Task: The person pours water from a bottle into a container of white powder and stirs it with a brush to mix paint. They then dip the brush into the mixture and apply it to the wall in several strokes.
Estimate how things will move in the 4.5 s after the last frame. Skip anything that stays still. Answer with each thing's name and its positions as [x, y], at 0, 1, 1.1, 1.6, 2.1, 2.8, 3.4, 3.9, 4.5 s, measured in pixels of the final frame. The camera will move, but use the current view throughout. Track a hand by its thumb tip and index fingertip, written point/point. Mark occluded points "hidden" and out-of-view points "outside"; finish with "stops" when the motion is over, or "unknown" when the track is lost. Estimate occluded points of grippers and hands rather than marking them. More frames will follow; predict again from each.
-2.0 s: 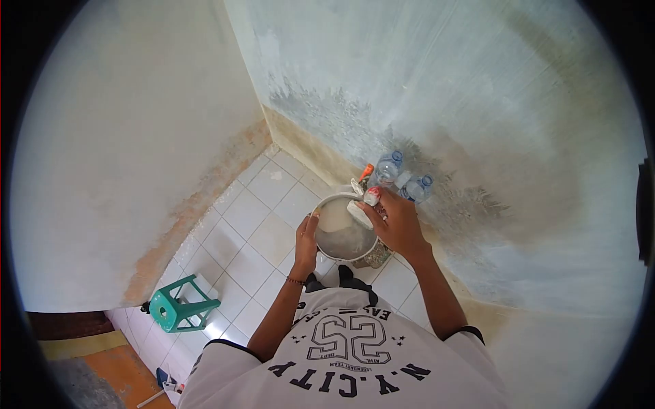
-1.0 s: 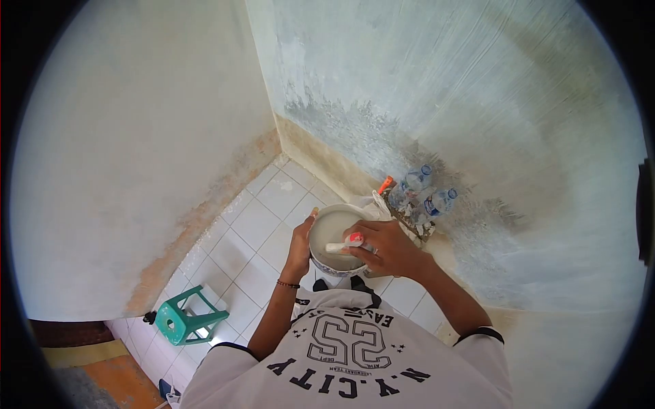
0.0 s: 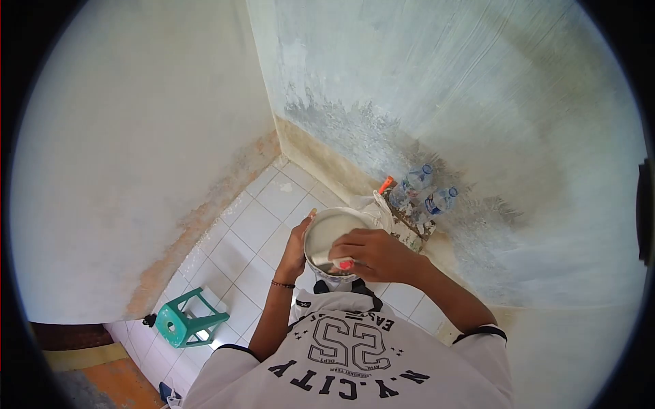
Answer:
round paint container: [339, 243] [334, 250] [331, 251] [331, 251] [332, 254] [326, 256] [325, 255] [291, 251] [217, 231]
paint brush with red-tipped handle: [333, 260] [322, 258] [323, 272] [323, 272] [319, 265] [330, 280] [330, 274] [279, 272] [203, 238]
left hand: [310, 217]/[326, 218] [305, 222]/[323, 223] [302, 222]/[319, 223] [302, 222]/[320, 224] [304, 224]/[321, 224] [296, 223]/[315, 225] [294, 226]/[313, 227] [252, 231]/[273, 231] [184, 236]/[198, 226]
right hand: [341, 270]/[336, 258] [329, 264]/[324, 254] [330, 281]/[325, 269] [327, 278]/[318, 268] [327, 273]/[318, 262] [343, 290]/[332, 280] [341, 281]/[333, 272] [291, 276]/[281, 268] [210, 239]/[205, 233]

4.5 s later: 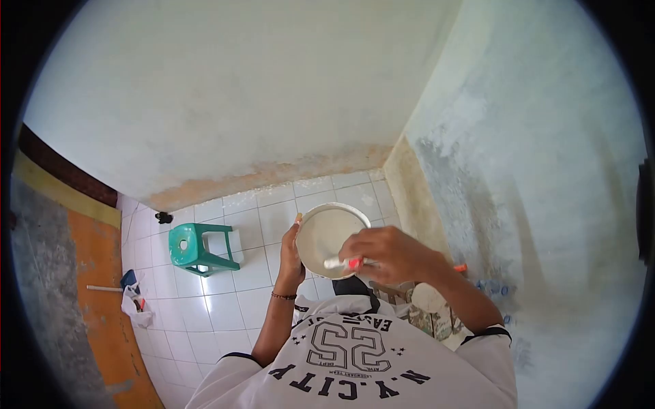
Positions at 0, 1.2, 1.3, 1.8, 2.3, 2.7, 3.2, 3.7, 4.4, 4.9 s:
round paint container: [334, 240] [205, 142] [202, 141] [189, 134] [185, 133] [190, 127] [209, 107] [227, 105] [199, 116] [180, 122]
paint brush with red-tipped handle: [342, 263] [189, 119] [180, 117] [172, 100] [170, 121] [176, 96] [202, 93] [219, 87] [184, 103] [171, 106]
left hand: [296, 222]/[313, 220] [185, 130]/[198, 132] [182, 131]/[195, 132] [170, 122]/[184, 124] [169, 120]/[182, 121] [170, 117]/[184, 120] [188, 96]/[201, 99] [205, 99]/[218, 100] [182, 108]/[194, 111] [167, 113]/[178, 116]
right hand: [351, 270]/[346, 259] [193, 122]/[189, 117] [187, 122]/[180, 116] [173, 100]/[175, 97] [166, 122]/[173, 121] [176, 95]/[179, 93] [200, 95]/[203, 91] [228, 92]/[215, 87] [192, 107]/[177, 105] [177, 112]/[166, 108]

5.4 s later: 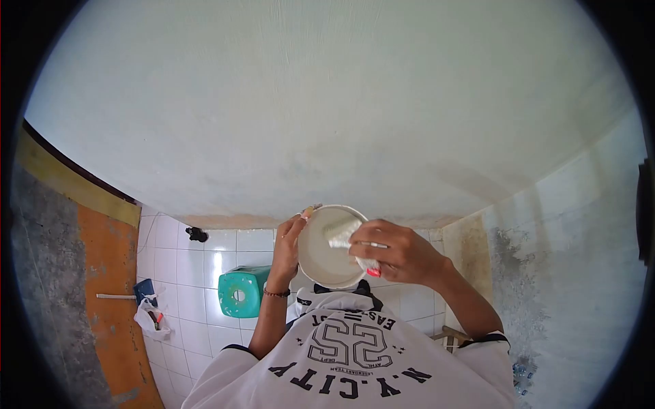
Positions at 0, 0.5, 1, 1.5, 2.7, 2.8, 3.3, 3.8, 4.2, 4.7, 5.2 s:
round paint container: [335, 246] [327, 244] [324, 244] [327, 245] [393, 242] [408, 245] [499, 251] [533, 241] [545, 199] [554, 174] [541, 172]
paint brush with red-tipped handle: [354, 245] [346, 265] [327, 274] [350, 232] [439, 246] [453, 250] [537, 255] [565, 240] [570, 197] [583, 164] [573, 157]
left hand: [304, 218]/[316, 215] [295, 214]/[310, 211] [291, 216]/[307, 214] [293, 219]/[306, 217] [365, 233]/[360, 228] [382, 236]/[375, 231] [487, 241]/[483, 242] [527, 225]/[524, 226] [538, 182]/[536, 186] [548, 157]/[545, 161] [535, 157]/[532, 161]
right hand: [369, 262]/[353, 252] [363, 273]/[348, 269] [347, 283]/[333, 276] [350, 224]/[357, 224] [439, 238]/[446, 244] [452, 242]/[458, 247] [537, 252]/[538, 250] [567, 243]/[566, 239] [571, 195]/[572, 195] [586, 163]/[584, 163] [575, 153]/[575, 157]

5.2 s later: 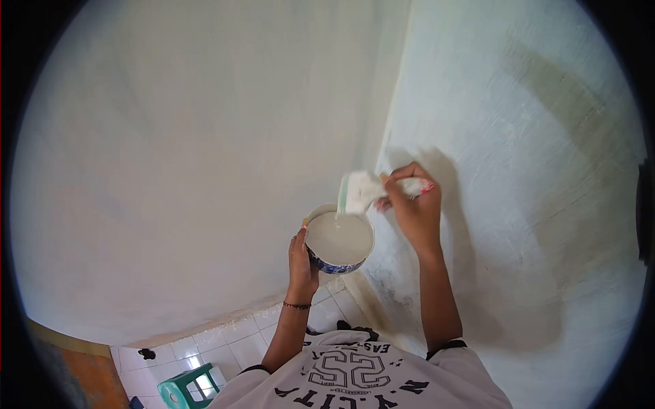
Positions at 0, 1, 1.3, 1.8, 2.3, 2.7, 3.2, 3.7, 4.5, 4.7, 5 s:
round paint container: [339, 239] [224, 375] [244, 348] [268, 364] outside hidden outside outside [304, 402] [303, 397] [303, 391]
paint brush with red-tipped handle: [379, 190] [481, 89] hidden [500, 24] [350, 326] outside hidden [402, 345] hidden [546, 237] [376, 296]
left hand: [304, 228]/[314, 226] [94, 293]/[164, 266] [167, 312]/[211, 294] [214, 344]/[242, 329] outside unknown
right hand: [385, 177]/[390, 185] [511, 91]/[500, 110] unknown

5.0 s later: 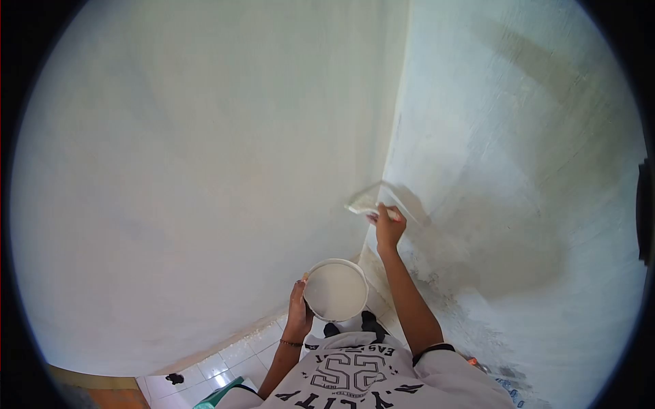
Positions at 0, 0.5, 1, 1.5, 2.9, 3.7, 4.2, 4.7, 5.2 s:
round paint container: [336, 290] [338, 278] [337, 284] [335, 287] [333, 286] [335, 291] [338, 293] [336, 307] [352, 347]
paint brush with red-tipped handle: [372, 209] [412, 56] [381, 211] [398, 100] [354, 259] [360, 240] [360, 240] [375, 139] [384, 261]
left hand: [302, 279]/[314, 277] [308, 267]/[317, 267] [309, 272]/[316, 273] [304, 280]/[314, 277] [315, 280]/[318, 280] [318, 285]/[320, 288] [316, 288]/[320, 289] [310, 299]/[317, 299] [322, 343]/[327, 338]
right hand: [379, 205]/[379, 208] [420, 58]/[422, 59] [387, 209]/[385, 213] [415, 105]/[410, 108] [358, 259]/[359, 259] [367, 240]/[365, 241] [366, 240]/[363, 241] [399, 142]/[389, 140] [391, 260]/[388, 258]

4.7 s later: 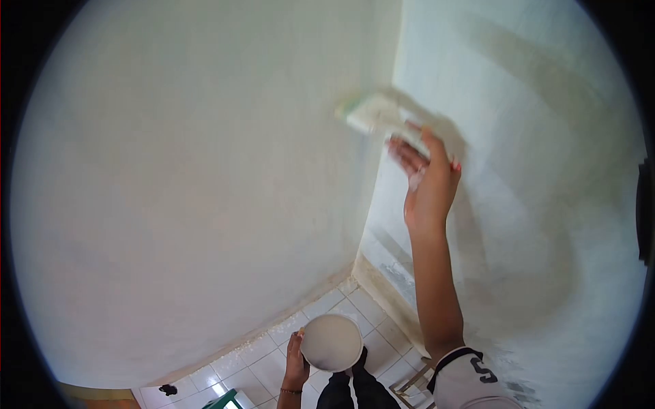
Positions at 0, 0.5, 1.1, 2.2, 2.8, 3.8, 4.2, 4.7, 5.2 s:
round paint container: [332, 343] outside [342, 382] [336, 387] outside outside outside outside outside
paint brush with red-tipped handle: [391, 124] [392, 287] [411, 305] [350, 382] outside outside outside outside outside
left hand: [299, 334]/[308, 332] [315, 394]/[321, 386] [301, 353]/[310, 349] [310, 361]/[320, 359] [341, 406]/[358, 402] outside outside outside [441, 408]/[436, 408]
right hand: [430, 129]/[411, 126] [401, 286]/[396, 283] [459, 281]/[436, 286] [368, 376]/[363, 379] outside outside outside outside outside

